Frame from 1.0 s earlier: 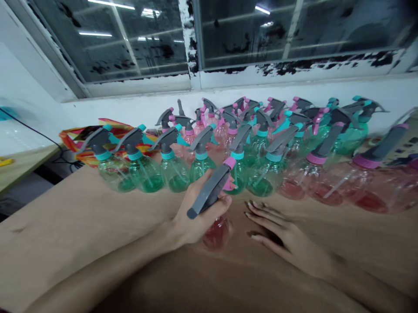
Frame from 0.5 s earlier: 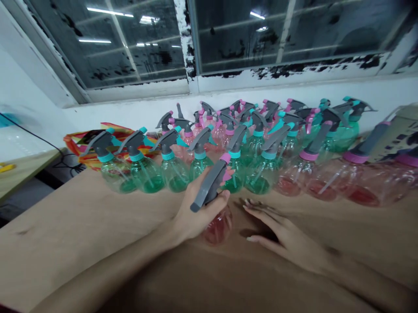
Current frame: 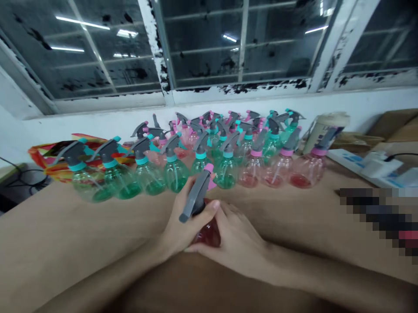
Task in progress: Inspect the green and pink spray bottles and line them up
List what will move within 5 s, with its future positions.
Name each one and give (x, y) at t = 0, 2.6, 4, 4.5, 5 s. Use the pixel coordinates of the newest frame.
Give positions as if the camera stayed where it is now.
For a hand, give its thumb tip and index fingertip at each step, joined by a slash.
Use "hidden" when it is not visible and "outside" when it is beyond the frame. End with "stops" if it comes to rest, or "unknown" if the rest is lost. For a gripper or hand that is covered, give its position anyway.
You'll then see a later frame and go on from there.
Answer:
pink spray bottle: (204, 222) hidden (328, 171) stops
green spray bottle: (88, 177) (85, 188) (206, 209) (207, 207) (208, 203)
left hand: (219, 202)/(215, 178) (90, 179)/(85, 173) (224, 200)/(209, 159) (217, 190)/(222, 176) (223, 191)/(223, 183)
right hand: (190, 253)/(201, 210) (175, 255)/(170, 253) (251, 223)/(245, 220) (242, 221)/(233, 205) (243, 221)/(234, 203)

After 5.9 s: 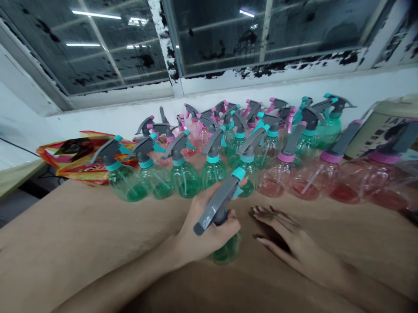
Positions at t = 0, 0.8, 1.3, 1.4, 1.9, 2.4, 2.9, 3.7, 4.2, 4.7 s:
left hand: (231, 213)/(241, 196) (230, 213)/(240, 204) unknown

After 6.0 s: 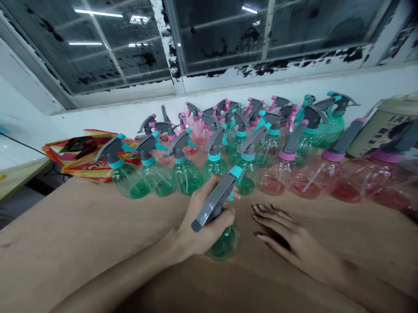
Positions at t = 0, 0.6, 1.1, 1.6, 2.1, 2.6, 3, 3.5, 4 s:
green spray bottle: (220, 225) (222, 225) (184, 232) (69, 223) (86, 200) (99, 185) (98, 179) stops
green spray bottle: (126, 174) (126, 174) (126, 174) (126, 174) (126, 174) (126, 174) (125, 182) (121, 191) (92, 273)
left hand: (231, 208)/(235, 196) (241, 212)/(229, 176) (194, 228)/(194, 209) (77, 212)/(78, 209) unknown
right hand: (265, 239)/(253, 218) (264, 238)/(252, 218) (260, 239)/(250, 220) (234, 240)/(230, 222) (199, 247)/(197, 233) (105, 201)/(130, 174) (111, 184)/(134, 170) (108, 195)/(130, 176) (96, 292)/(121, 246)

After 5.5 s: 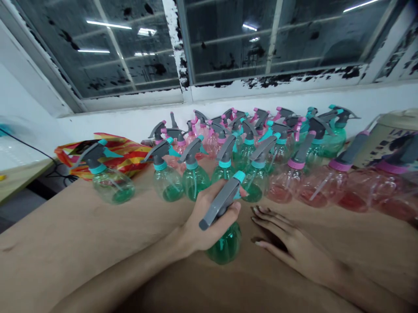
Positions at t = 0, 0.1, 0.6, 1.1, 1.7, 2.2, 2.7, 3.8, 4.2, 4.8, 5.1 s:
green spray bottle: (222, 229) (221, 223) (222, 219) stops
left hand: (238, 204)/(244, 199) (233, 203)/(244, 190) (230, 201)/(236, 197) (229, 203)/(240, 196) (235, 201)/(242, 188) (230, 203)/(238, 195) (230, 201)/(239, 192) (230, 204)/(239, 195) (232, 201)/(242, 191) (231, 200)/(240, 186) (229, 201)/(239, 184)

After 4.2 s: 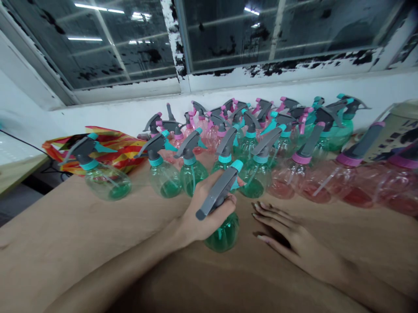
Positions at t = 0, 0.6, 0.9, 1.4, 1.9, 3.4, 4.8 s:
green spray bottle: (219, 217) (221, 217) (221, 217) (222, 217) (221, 218) (163, 223) (135, 181)
green spray bottle: (163, 172) (163, 172) (163, 172) (163, 172) (163, 172) (163, 172) (159, 182)
left hand: (232, 200)/(243, 189) (231, 198)/(241, 183) (229, 199)/(240, 180) (229, 199)/(241, 180) (235, 197)/(239, 190) (159, 217)/(154, 209) (124, 181)/(108, 163)
right hand: (265, 239)/(254, 215) (265, 239)/(254, 215) (265, 239)/(254, 215) (265, 239)/(254, 214) (264, 240)/(253, 214) (258, 239)/(251, 219) (147, 188)/(171, 171)

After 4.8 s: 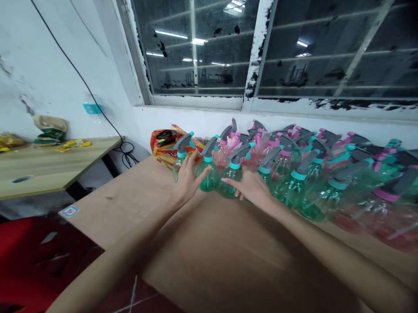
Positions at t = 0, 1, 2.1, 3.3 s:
green spray bottle: (232, 177) (307, 252) (347, 230) (344, 235)
left hand: (210, 168)/(201, 152) (327, 238)/(335, 213) (358, 219)/(355, 213) (336, 229)/(353, 205)
right hand: (224, 179)/(236, 170) (293, 271)/(303, 246) (342, 255)/(326, 232) (344, 256)/(326, 232)

